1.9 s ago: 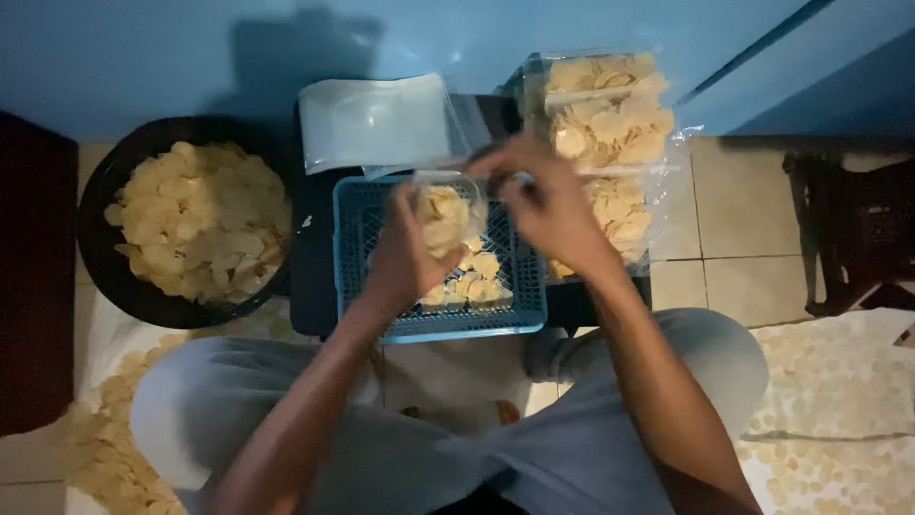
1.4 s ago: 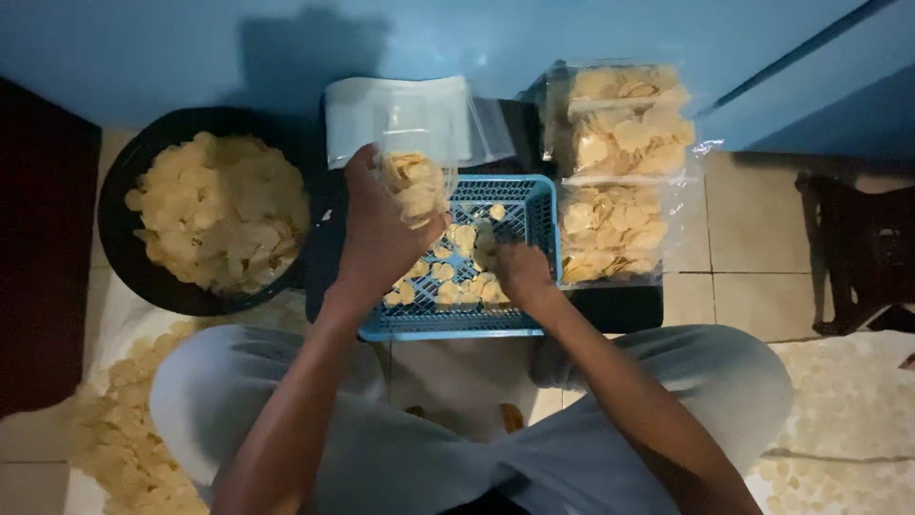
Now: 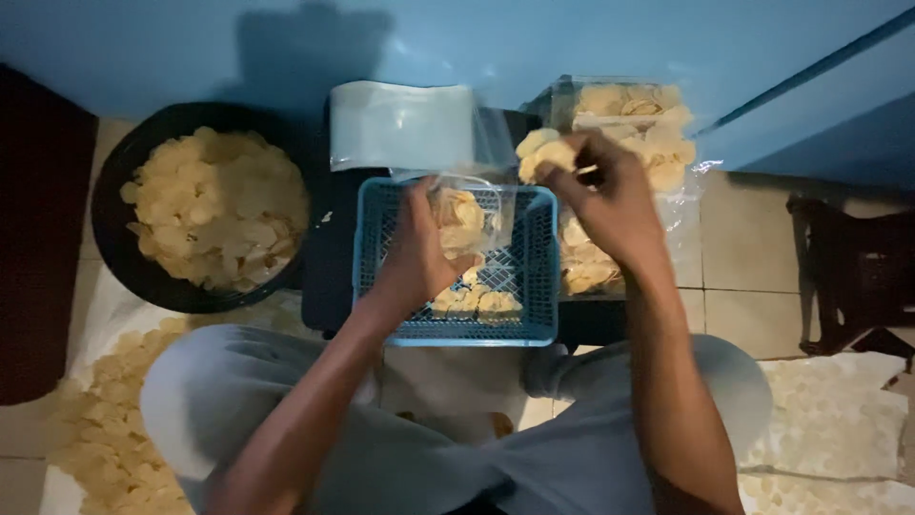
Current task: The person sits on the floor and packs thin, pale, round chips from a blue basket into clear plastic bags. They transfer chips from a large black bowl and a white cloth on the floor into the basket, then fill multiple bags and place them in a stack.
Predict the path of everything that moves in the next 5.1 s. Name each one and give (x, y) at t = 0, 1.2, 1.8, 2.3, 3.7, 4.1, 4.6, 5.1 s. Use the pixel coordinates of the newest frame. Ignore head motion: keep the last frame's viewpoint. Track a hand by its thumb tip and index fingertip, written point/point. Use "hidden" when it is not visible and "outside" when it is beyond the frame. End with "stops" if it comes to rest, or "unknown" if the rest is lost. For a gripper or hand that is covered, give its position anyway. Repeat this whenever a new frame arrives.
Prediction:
clear plastic bag of chips: (463, 222) (477, 238) (477, 240) (479, 245) (428, 199) stops
left hand: (480, 265)/(437, 175) (483, 271)/(464, 197) (485, 272)/(459, 201) (488, 282)/(459, 191) (449, 230)/(397, 164) stops
right hand: (534, 167)/(551, 156) (483, 227)/(495, 229) (490, 231)/(505, 224) (498, 244)/(495, 248) (502, 295)/(495, 272) (451, 315)/(472, 255) (493, 258)/(491, 221) (472, 254)/(474, 249)

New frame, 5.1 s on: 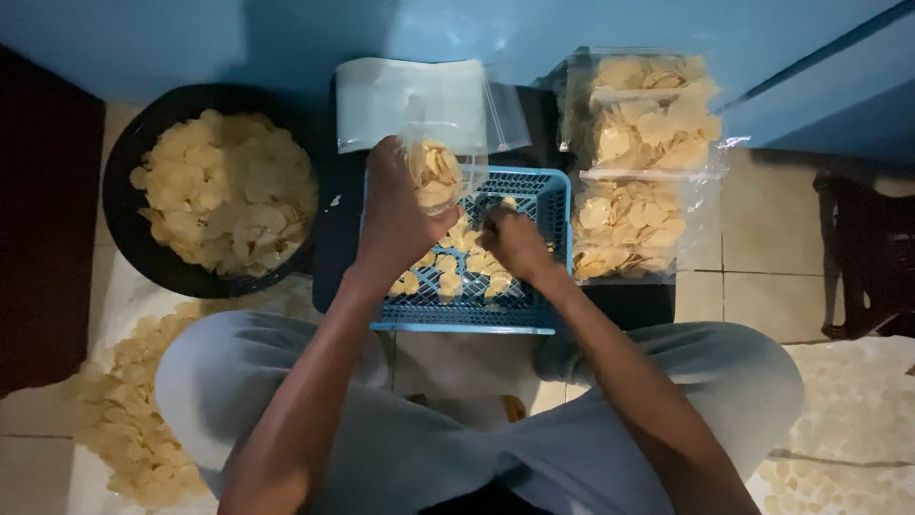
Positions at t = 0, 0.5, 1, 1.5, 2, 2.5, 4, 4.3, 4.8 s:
clear plastic bag of chips: (436, 175) (443, 172) (440, 172) (443, 175) (444, 175) (476, 202) (485, 217) stops
handful of pale round chips: hidden hidden hidden hidden (497, 248) (508, 251) (493, 196) hidden hidden
left hand: (457, 206)/(403, 137) (464, 204)/(408, 131) (462, 204)/(407, 131) (462, 206)/(406, 133) (462, 206)/(406, 135) (498, 246)/(453, 157) (498, 248)/(471, 175) (496, 251)/(471, 182) (506, 250)/(463, 168)
right hand: (481, 236)/(484, 231) (462, 221)/(458, 212) (464, 217)/(474, 207) (448, 247)/(453, 240) (500, 264)/(508, 260) (499, 248)/(525, 255) (507, 185)/(505, 186) (496, 209)/(504, 198) (510, 225)/(503, 229)

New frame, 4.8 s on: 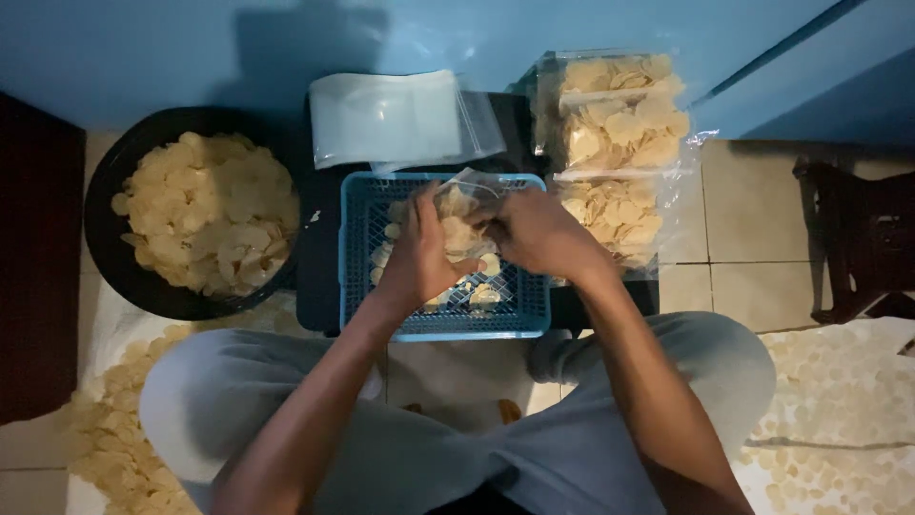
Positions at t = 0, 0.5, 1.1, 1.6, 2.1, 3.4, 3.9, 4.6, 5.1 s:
clear plastic bag of chips: (462, 226) (451, 217) (455, 180) (452, 178) (448, 177) (401, 168) (374, 164) stops
left hand: (483, 256)/(435, 177) (482, 253)/(422, 180) (467, 253)/(434, 200) (420, 195)/(408, 187) (427, 196)/(397, 187) (429, 195)/(351, 124) (408, 184)/(316, 123) (414, 185)/(321, 124) (414, 178)/(328, 129)
right hand: (484, 231)/(478, 235) (450, 245)/(450, 241) (511, 196)/(504, 190) (497, 208)/(490, 191) (498, 210)/(501, 140) (505, 225)/(499, 218) (497, 283)/(514, 277) (465, 291)/(469, 271) (430, 306)/(410, 276)

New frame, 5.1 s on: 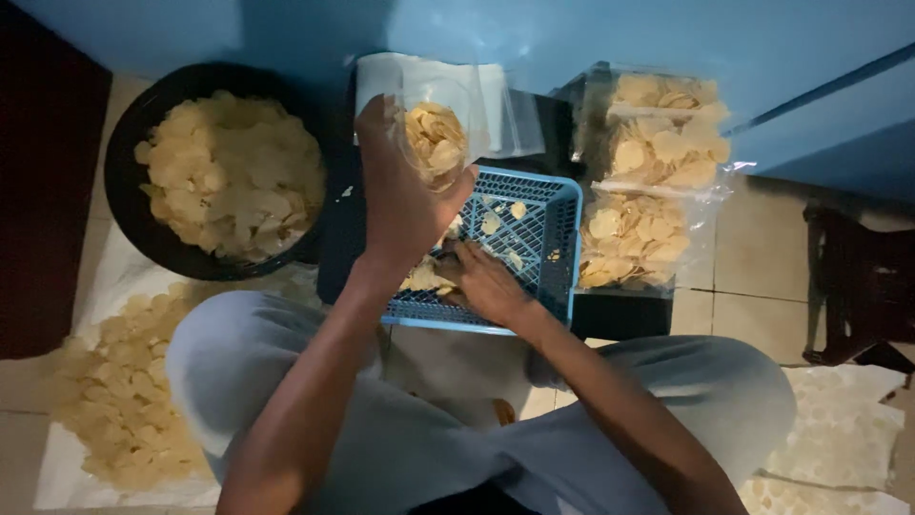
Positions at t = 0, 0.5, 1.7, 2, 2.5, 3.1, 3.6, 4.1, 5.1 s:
clear plastic bag of chips: (436, 140) (440, 142) (441, 143) (445, 142) (439, 141) (461, 162) (499, 220) (509, 225) (495, 213)
handful of pale round chips: hidden hidden hidden hidden (465, 220) (472, 244) (532, 202) hidden hidden
left hand: (470, 165)/(399, 104) (472, 167)/(401, 104) (472, 167)/(404, 104) (476, 174)/(400, 96) (470, 169)/(395, 95) (494, 192)/(422, 116) (511, 256)/(487, 182) (518, 258)/(499, 188) (507, 245)/(480, 177)
right hand: (447, 297)/(432, 265) (451, 244)/(437, 229) (462, 271)/(471, 255) (450, 230)/(459, 229) (465, 224)/(466, 212) (467, 247)/(472, 243) (544, 213)/(552, 204) (523, 236)/(515, 208) (535, 222)/(507, 215)

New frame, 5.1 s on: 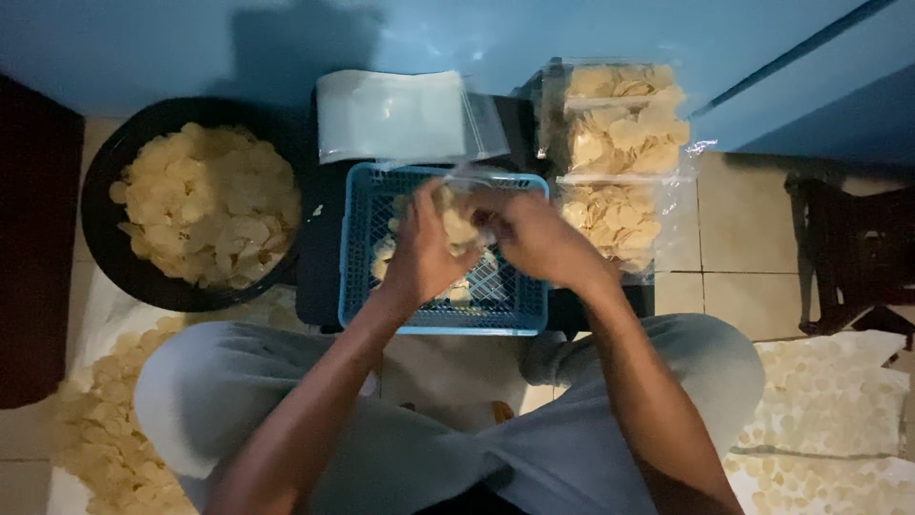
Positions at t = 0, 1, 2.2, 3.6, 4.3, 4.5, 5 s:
clear plastic bag of chips: (457, 217) (397, 159) (402, 161) (404, 163) (405, 163) (404, 166) (447, 203)
handful of pale round chips: hidden hidden hidden (446, 265) (461, 270) (466, 272) (478, 276)
left hand: (476, 248)/(441, 183) (419, 195)/(343, 120) (437, 192)/(356, 120) (436, 188)/(357, 119) (436, 189)/(360, 122) (433, 192)/(353, 122) (468, 235)/(411, 165)
right hand: (494, 223)/(466, 219) (481, 226)/(479, 209) (479, 268)/(483, 265) (441, 269)/(457, 268) (460, 304)/(471, 300) (458, 295)/(468, 297) (489, 283)/(502, 285)

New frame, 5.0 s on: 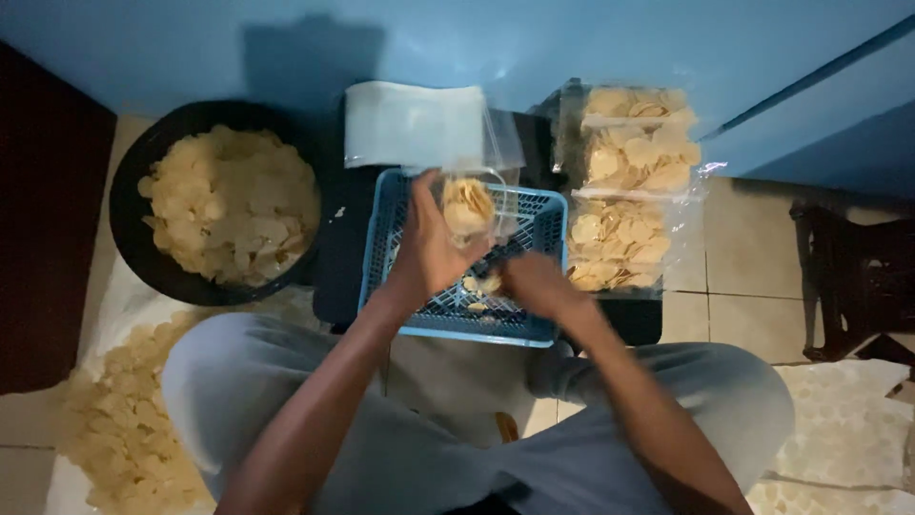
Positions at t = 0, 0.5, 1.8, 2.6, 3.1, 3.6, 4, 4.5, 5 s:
clear plastic bag of chips: (469, 207) (497, 230) (494, 236) (539, 189) (529, 227) (522, 232) (525, 230) (547, 221) (520, 246)
handful of pale round chips: (492, 282) (514, 213) hidden hidden hidden hidden hidden hidden hidden
left hand: (488, 240)/(437, 170) (509, 259)/(484, 192) (506, 277)/(478, 189) (504, 221)/(473, 154) (529, 261)/(507, 228) (532, 268)/(506, 218) (548, 253)/(510, 205) (551, 235)/(521, 184) (486, 191)/(483, 190)
right hand: (502, 289)/(515, 292) (510, 222)/(524, 216) (501, 255)/(514, 251) (593, 199)/(578, 188) (560, 234)/(561, 219) (563, 236)/(570, 248) (552, 219)/(564, 190) (551, 206)/(632, 111) (549, 193)/(542, 191)

